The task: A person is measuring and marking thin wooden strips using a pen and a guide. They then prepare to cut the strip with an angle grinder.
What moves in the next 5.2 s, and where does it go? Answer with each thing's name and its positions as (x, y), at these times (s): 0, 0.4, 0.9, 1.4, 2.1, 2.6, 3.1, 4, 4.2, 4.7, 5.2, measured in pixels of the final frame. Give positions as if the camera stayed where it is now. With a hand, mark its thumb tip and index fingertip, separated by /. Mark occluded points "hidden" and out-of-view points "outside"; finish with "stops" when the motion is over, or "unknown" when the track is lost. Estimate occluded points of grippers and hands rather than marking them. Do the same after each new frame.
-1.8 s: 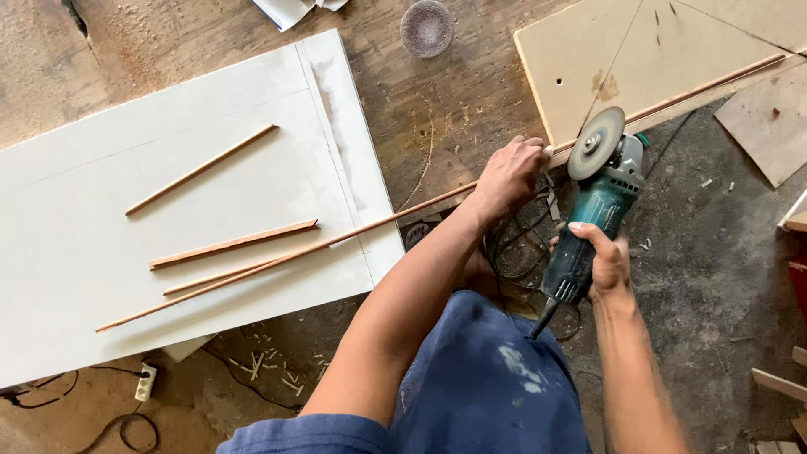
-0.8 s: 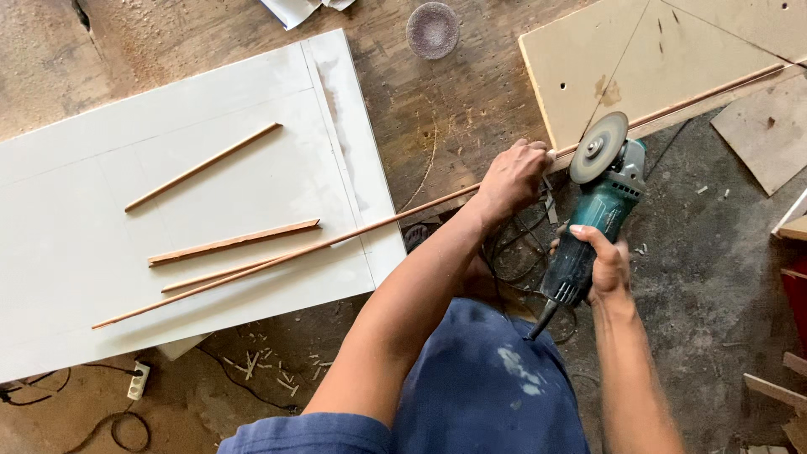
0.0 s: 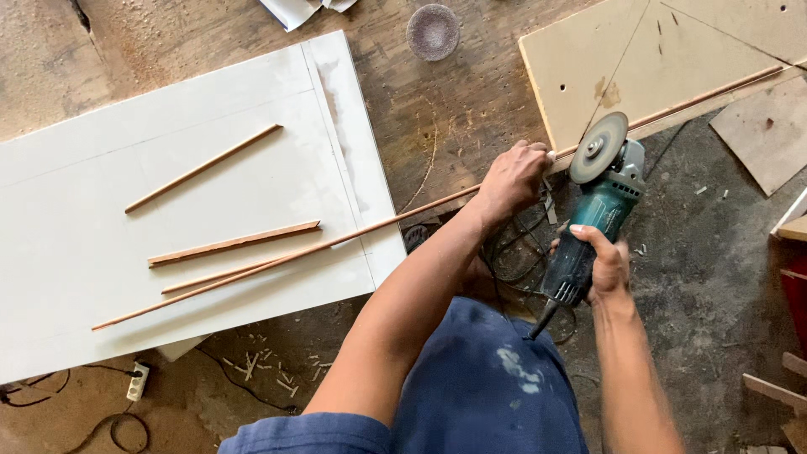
teal angle grinder: (599, 216) (599, 215) (599, 215) (599, 215) (599, 214) (598, 214) (660, 246) (677, 357) (673, 379) (681, 433) (801, 300)
long thin wooden strip: (347, 237) (347, 237) (346, 238) (346, 237) (345, 237) (347, 236) (298, 247) (368, 214) stops
left hand: (531, 175)/(537, 178) (531, 176)/(535, 178) (531, 176)/(536, 177) (530, 174)/(536, 177) (531, 173)/(536, 176) (532, 175)/(536, 178) (504, 136)/(523, 123) (603, 423)/(588, 379) (600, 440)/(580, 392) outside/(605, 422) (765, 380)/(700, 308)
right hand: (566, 229)/(577, 226) (564, 229)/(573, 228) (565, 228)/(574, 227) (565, 226)/(572, 227) (564, 224)/(569, 228) (565, 227)/(569, 230) (646, 260)/(633, 235) (682, 357)/(654, 321) (678, 379)/(652, 345) (695, 443)/(655, 387) (754, 300)/(737, 275)

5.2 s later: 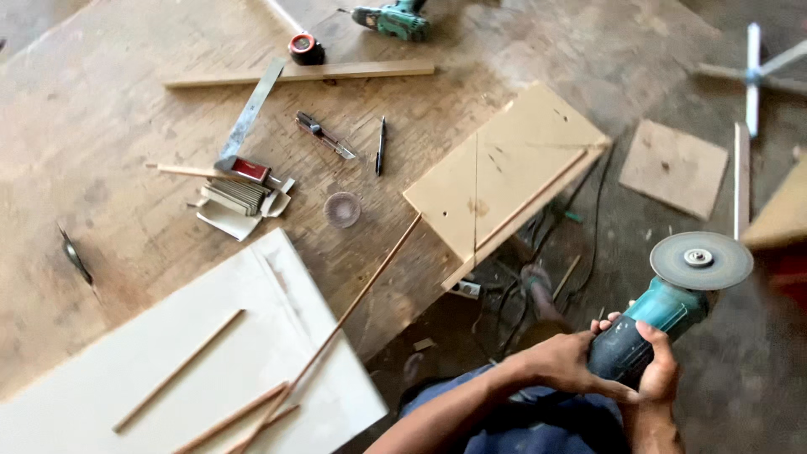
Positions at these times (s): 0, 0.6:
teal angle grinder: (658, 315) (707, 89)
short wooden strip: (532, 199) (552, 186)
left hand: (630, 395)/(599, 349) (535, 195)/(525, 197)
right hand: (643, 326)/(627, 309) (721, 91)/(673, 101)

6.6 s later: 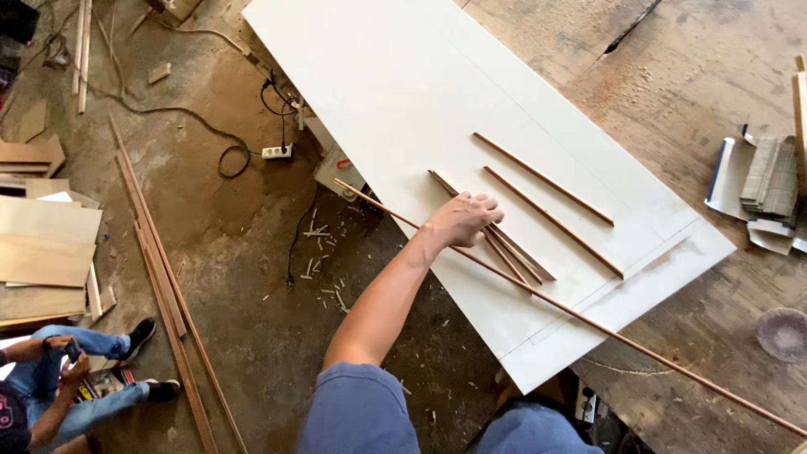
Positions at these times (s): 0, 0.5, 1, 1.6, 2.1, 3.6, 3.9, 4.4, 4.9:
long thin wooden strip: (574, 315) (574, 315) (574, 315) (574, 315) (644, 377) outside outside outside outside
short wooden strip: (554, 222) (547, 231) (511, 201) (521, 192) stops
left hand: (483, 234)/(494, 223) (539, 226)/(544, 224) (534, 223)/(536, 214) (611, 285)/(619, 280) (679, 403)/(691, 403) outside outside outside outside

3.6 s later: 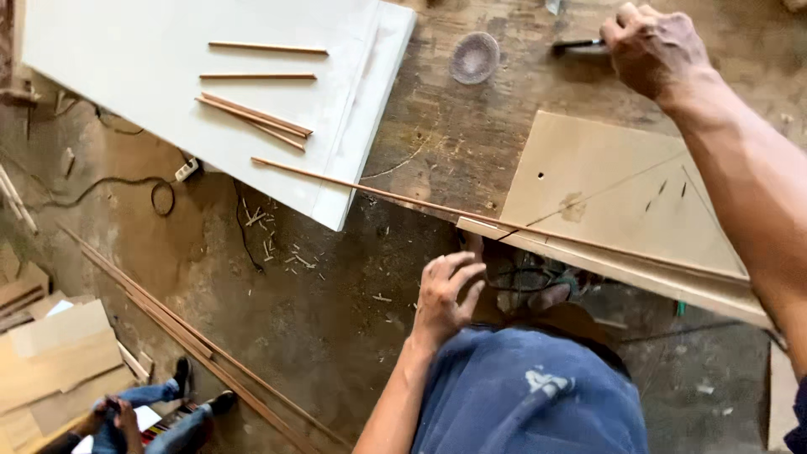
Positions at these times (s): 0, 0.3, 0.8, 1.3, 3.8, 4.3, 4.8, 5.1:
long thin wooden strip: (498, 222) (498, 217) (513, 232) (552, 248) (540, 237) (526, 232) stops
black pen: (593, 45) outside (770, 322) outside hidden outside stops
left hand: (482, 283)/(484, 268) (504, 233)/(501, 219) (554, 240)/(555, 239) (576, 252)/(579, 252) (513, 226)/(509, 225) (514, 232)/(510, 231) (514, 247)/(511, 231) (507, 243)/(512, 232)
right hand: (619, 42)/(618, 39) (773, 107)/(766, 114) (750, 319)/(772, 306) outside unknown

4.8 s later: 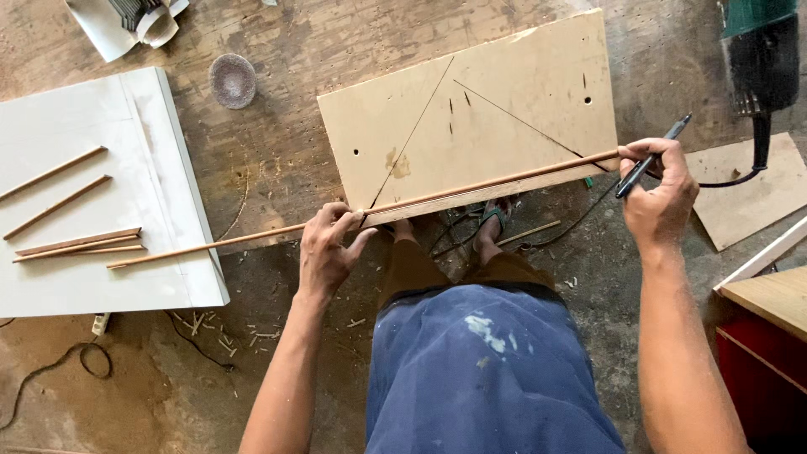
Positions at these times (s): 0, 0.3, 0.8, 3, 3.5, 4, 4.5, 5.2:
long thin wooden strip: (368, 212) (367, 211) (366, 210) (388, 207) (359, 214) (361, 215) (359, 216) (387, 207)
black pen: (653, 156) (651, 155) (651, 156) hidden (650, 160) (649, 157) (650, 159) (636, 173)
left hand: (372, 229)/(361, 216) (365, 228)/(362, 216) (361, 225)/(368, 212) (366, 242)/(380, 208) (367, 237)/(384, 209) (365, 237)/(383, 210) (372, 234)/(384, 207) (364, 224)/(368, 208)

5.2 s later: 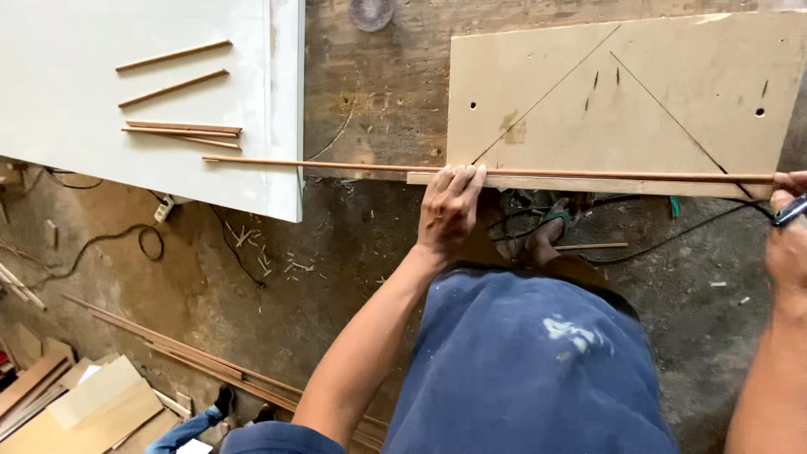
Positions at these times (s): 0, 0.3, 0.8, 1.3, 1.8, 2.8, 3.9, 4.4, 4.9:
long thin wooden strip: (492, 172) (480, 171) (442, 169) (425, 166) (423, 164) (452, 163) (466, 160) (487, 164) (485, 163)
black pen: (791, 211) (709, 190) (562, 151) (545, 138) (546, 139) (617, 147) outside (800, 216) (784, 239)
left hand: (472, 181)/(483, 166) (469, 185)/(481, 165) (470, 185)/(477, 165) (471, 178)/(473, 165) (467, 174)/(472, 160) (460, 188)/(483, 160) (462, 161)/(467, 157) (458, 165)/(460, 162) (449, 167)/(454, 168)

